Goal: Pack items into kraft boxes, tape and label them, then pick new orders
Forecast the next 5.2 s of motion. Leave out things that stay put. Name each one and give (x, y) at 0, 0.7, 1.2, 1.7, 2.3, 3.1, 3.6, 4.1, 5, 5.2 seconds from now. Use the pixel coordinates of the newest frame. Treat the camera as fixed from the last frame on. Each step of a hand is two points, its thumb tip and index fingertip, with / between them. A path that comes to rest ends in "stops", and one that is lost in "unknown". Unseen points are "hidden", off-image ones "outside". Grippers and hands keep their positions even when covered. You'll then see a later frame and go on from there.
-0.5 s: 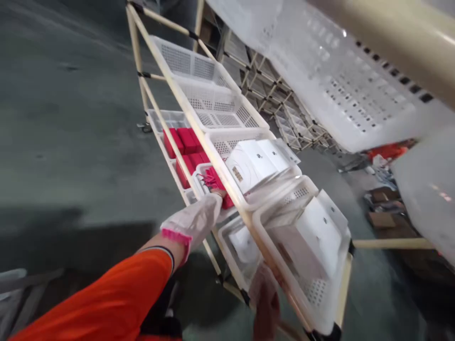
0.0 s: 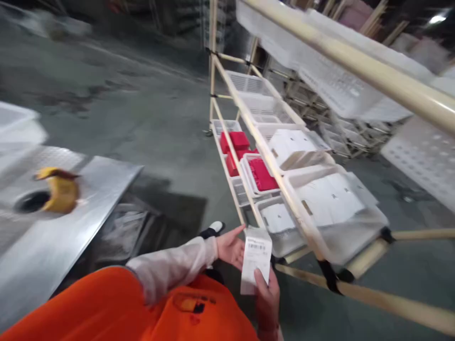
strip of white shipping labels: (256, 261) outside hidden outside outside outside outside outside outside outside
left hand: (248, 223)/(256, 252) outside unknown
right hand: (257, 269)/(256, 260) outside/(59, 329) outside outside outside outside outside outside outside outside

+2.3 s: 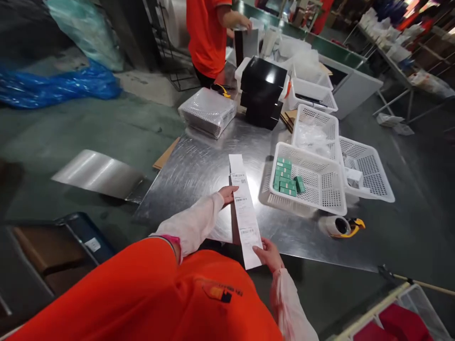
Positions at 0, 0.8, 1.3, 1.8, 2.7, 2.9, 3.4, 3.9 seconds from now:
strip of white shipping labels: (245, 210) (261, 223) (296, 271) (336, 328) (353, 307) (360, 311) (369, 317) (371, 317)
left hand: (239, 184)/(242, 186) (255, 192)/(260, 191) (294, 276)/(292, 274) outside/(334, 320) (345, 299)/(339, 282) (344, 312)/(345, 295) (343, 330)/(346, 318) (346, 331)/(346, 327)
right hand: (253, 246)/(254, 240) (264, 261)/(264, 255) (300, 280)/(300, 277) (364, 329)/(339, 305) (350, 324)/(353, 290) (355, 331)/(355, 293) (365, 335)/(366, 300) (368, 333)/(368, 299)

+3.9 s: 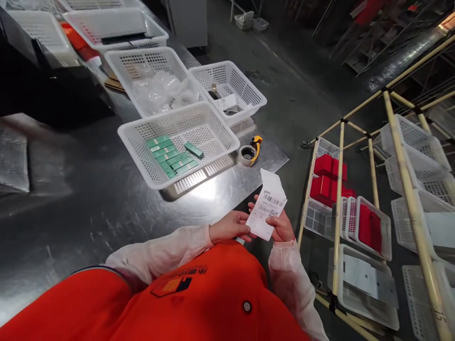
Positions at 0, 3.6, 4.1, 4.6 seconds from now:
strip of white shipping labels: (267, 206) (333, 175) (329, 191) (319, 202)
white basket of dark green boxes: hidden (383, 205) (358, 225) (351, 227)
left hand: (255, 235)/(260, 227) (337, 176)/(330, 177) (332, 193)/(327, 192) (320, 204)/(319, 203)

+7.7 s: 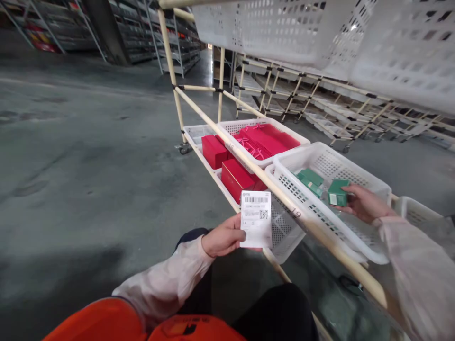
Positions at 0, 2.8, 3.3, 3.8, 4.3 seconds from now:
strip of white shipping labels: (256, 219) (223, 225) (217, 224) (225, 226) (225, 224)
white basket of dark green boxes: (328, 196) (321, 141) (272, 139) stops
left hand: (250, 244)/(263, 216) (219, 247)/(228, 220) (215, 240)/(220, 216) (224, 245)/(231, 221) (224, 244)/(230, 224)
right hand: (339, 190)/(344, 187) (372, 145)/(368, 149) (318, 129)/(314, 137) (314, 204)/(300, 189) (311, 193)/(307, 182)

